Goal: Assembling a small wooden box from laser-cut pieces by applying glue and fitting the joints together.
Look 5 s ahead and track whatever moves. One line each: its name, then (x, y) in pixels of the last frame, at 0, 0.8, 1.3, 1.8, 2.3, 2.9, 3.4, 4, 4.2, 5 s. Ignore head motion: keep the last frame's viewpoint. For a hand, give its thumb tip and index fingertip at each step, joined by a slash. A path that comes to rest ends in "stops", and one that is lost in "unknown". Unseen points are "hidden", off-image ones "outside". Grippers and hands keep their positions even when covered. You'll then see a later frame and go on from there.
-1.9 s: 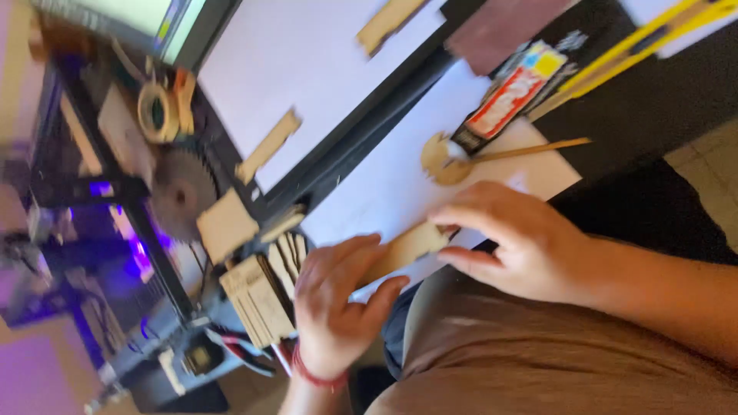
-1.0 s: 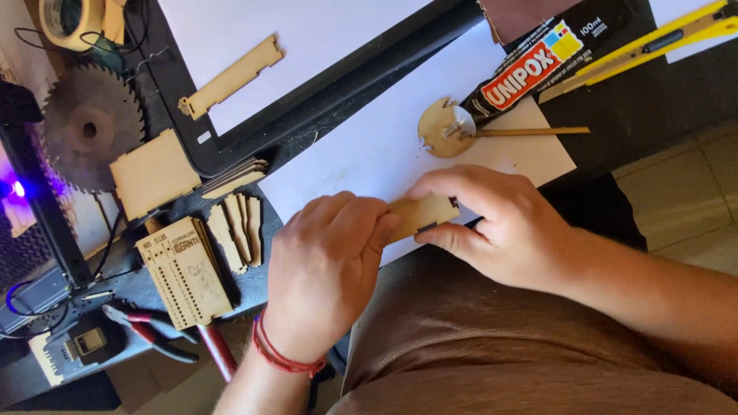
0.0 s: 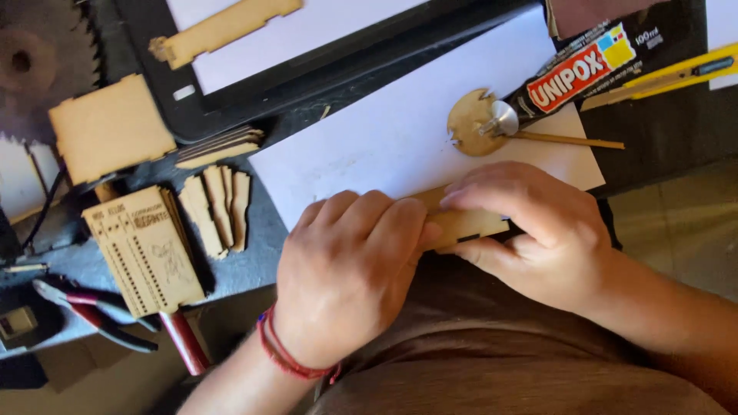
partly assembled wooden box: (452, 219) (366, 240) (356, 238) (359, 246) (390, 233) (432, 290) (443, 326) (442, 339) (409, 367) (371, 391)
yellow utility knife: (675, 76) (675, 76) (675, 76) (675, 76) (675, 76) (675, 76) (675, 76) (675, 76) (675, 76) outside
left hand: (431, 223)/(404, 240) (367, 268)/(351, 250) (359, 262)/(350, 259) (370, 279)/(302, 186) (383, 261)/(364, 212) (378, 363)/(333, 287) (378, 395)/(343, 336) outside/(367, 362) outside/(361, 261) outside/(360, 249)
right hand: (439, 246)/(452, 200) (379, 257)/(381, 247) (375, 238)/(383, 247) (387, 248)/(382, 254) (404, 236)/(419, 249) (505, 227)/(541, 213) (503, 252)/(507, 241) (501, 248)/(497, 197) (432, 278)/(433, 259) (728, 81)/(707, 86)

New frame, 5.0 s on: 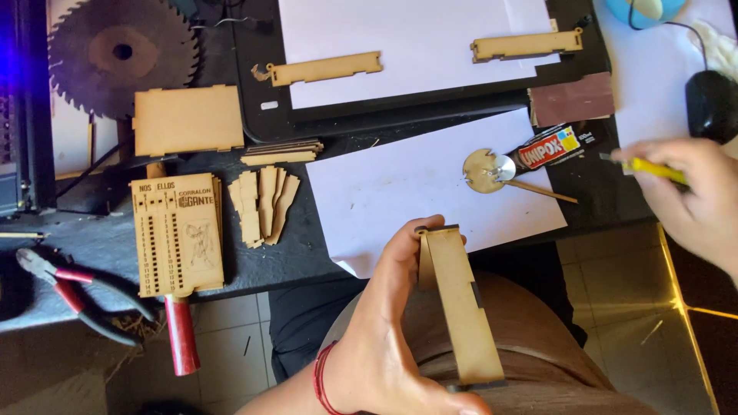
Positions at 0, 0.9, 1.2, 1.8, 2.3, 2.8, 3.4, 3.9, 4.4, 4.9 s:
partly assembled wooden box: (459, 305) (484, 347) (483, 348) (487, 347) (497, 358) (497, 359) (492, 336) (490, 315) (488, 330) (499, 355)
yellow utility knife: (652, 168) (558, 256) (550, 252) (622, 243) (583, 262) (539, 278) (580, 277) (581, 268) (582, 254) (576, 256)
left hand: (470, 410)/(436, 219) outside/(466, 255) outside/(465, 256) outside/(468, 254) outside/(477, 266) outside/(474, 265) (517, 384)/(455, 258) (518, 373)/(444, 247) (514, 403)/(451, 246) outside/(474, 259)
right hand: (636, 175)/(624, 178) (549, 268)/(507, 245) (535, 257)/(498, 241) (579, 274)/(610, 206) (557, 266)/(522, 259) (551, 258)/(528, 241) (544, 273)/(519, 250) (562, 261)/(529, 240) (550, 251)/(526, 237) (503, 245)/(579, 308)

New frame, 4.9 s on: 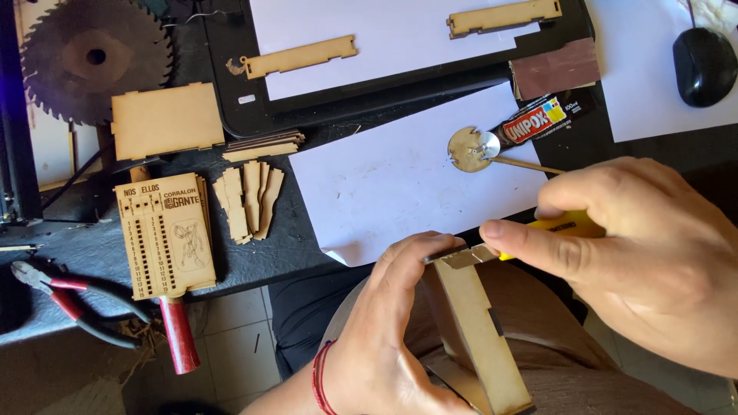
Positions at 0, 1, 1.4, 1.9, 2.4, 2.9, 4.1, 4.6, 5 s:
partly assembled wooden box: (475, 332) (379, 258) (364, 240) (359, 238) (366, 297) (405, 323) (432, 282) (447, 259) (449, 222)
yellow utility knife: (556, 228) (524, 219) (518, 227) (565, 233) (593, 142) (581, 147) (614, 156) stops
left hand: outside/(450, 238) (379, 315)/(366, 195) (366, 259)/(370, 175) (355, 253)/(368, 172) (288, 294)/(404, 203) (372, 404)/(447, 236) (480, 356)/(489, 357) (463, 370)/(476, 395) (417, 298)/(387, 266)
right hand: (482, 223)/(561, 280) (543, 229)/(520, 195) (534, 235)/(504, 209) (580, 241)/(557, 209) (596, 150)/(590, 117) (590, 156)/(586, 136) (491, 392)/(571, 318) (553, 278)/(483, 242) (500, 243)/(507, 204)

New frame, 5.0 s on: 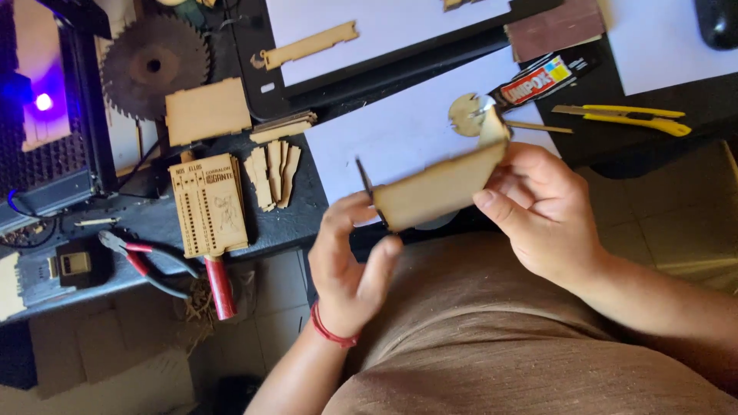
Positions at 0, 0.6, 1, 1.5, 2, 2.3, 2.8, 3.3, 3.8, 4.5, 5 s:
partly assembled wooden box: (438, 184) (423, 190) (412, 195) (409, 191) (385, 168) (377, 156) stops
thin wooden glue stick: (539, 127) (539, 127) (539, 127) (539, 127) (539, 127) (539, 127) (518, 120) (508, 121) (508, 121) (487, 110) (482, 111)
small notched wooden side piece: hidden hidden hidden hidden hidden hidden hidden (253, 174) (257, 167) (216, 152) (235, 176)
left hand: (394, 243)/(369, 217) (358, 210)/(351, 165) (342, 195)/(357, 172) (359, 200)/(364, 199) (381, 199)/(386, 191) (395, 190)/(396, 177) (259, 186)/(247, 196) (243, 181)/(243, 180) (258, 186)/(248, 178) (221, 163)/(213, 161) (234, 196)/(221, 176)
right hand: (480, 198)/(485, 161) (441, 184)/(446, 140) (445, 165)/(436, 162) (436, 184)/(438, 153) (496, 155)/(489, 140) (488, 170)/(478, 169) (547, 119)/(555, 126) (518, 115)/(516, 92) (517, 111)/(524, 101) (503, 113)/(505, 112) (502, 112)/(500, 115)

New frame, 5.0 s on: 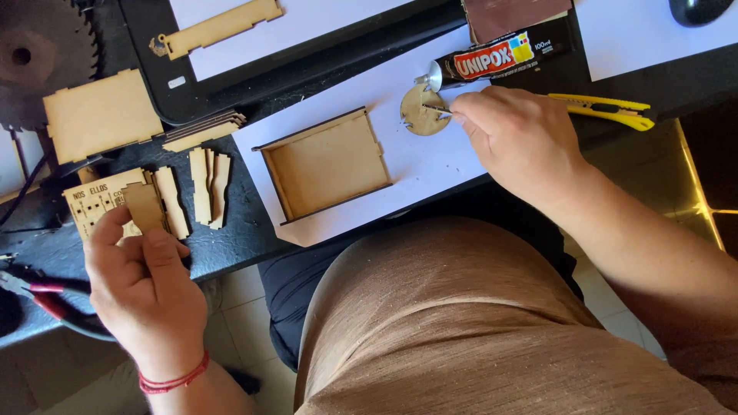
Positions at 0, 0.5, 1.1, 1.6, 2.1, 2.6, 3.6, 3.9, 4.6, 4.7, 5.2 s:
thin wooden glue stick: (439, 110) (436, 118) (448, 88) (468, 63) (438, 246) (412, 292) (415, 262) (414, 264) (423, 303) (425, 293) (426, 280)
small notched wooden side piece: (144, 210) (167, 213) (178, 212) (210, 230) (343, 265) (367, 304) (382, 313) (384, 316) (385, 313) (387, 314) (390, 319)
left hand: (146, 236)/(125, 213) (164, 237)/(149, 210) (175, 240)/(161, 213) (208, 248)/(204, 240) (349, 296)/(350, 289) (374, 335)/(378, 331) (383, 346)/(386, 335) (384, 350)/(388, 334) (385, 344)/(390, 336) (388, 345)/(392, 338) (390, 350)/(398, 341)
right hand: (462, 110)/(460, 114) (452, 117)/(453, 119) (469, 85)/(465, 100) (500, 68)/(498, 79) (468, 250)/(466, 235) (432, 287)/(440, 281) (437, 257)/(447, 260) (434, 258)/(444, 264) (442, 291)/(455, 293) (442, 283)/(455, 288) (445, 263)/(457, 271)

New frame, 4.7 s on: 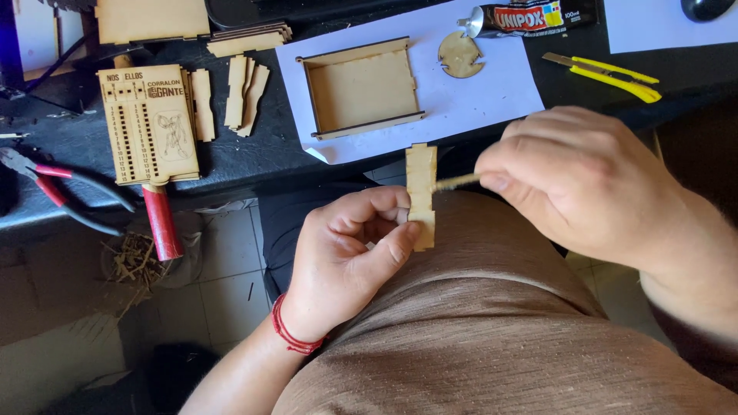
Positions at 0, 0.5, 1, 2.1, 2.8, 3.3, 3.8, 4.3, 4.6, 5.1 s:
thin wooden glue stick: (459, 181) (461, 169) (457, 146) (446, 145) (462, 148) (490, 116) (451, 224) (446, 227) (447, 222) (475, 208)
small notched wooden side piece: (421, 196) (424, 199) (428, 203) (432, 208) (430, 208) (421, 200) (396, 181) stops
left hand: (418, 225)/(422, 222) (421, 227)/(427, 224) (423, 230)/(429, 234) (423, 235)/(433, 232) (422, 236)/(427, 235) (416, 229)/(420, 216) (399, 199)/(395, 212) stops
right hand: (477, 171)/(489, 176) (481, 154)/(493, 159) (475, 133)/(491, 132) (464, 129)/(474, 128) (477, 122)/(488, 135) (508, 110)/(513, 113) (466, 223)/(470, 208) (459, 224)/(465, 212) (464, 218)/(473, 211) (489, 203)/(499, 197)

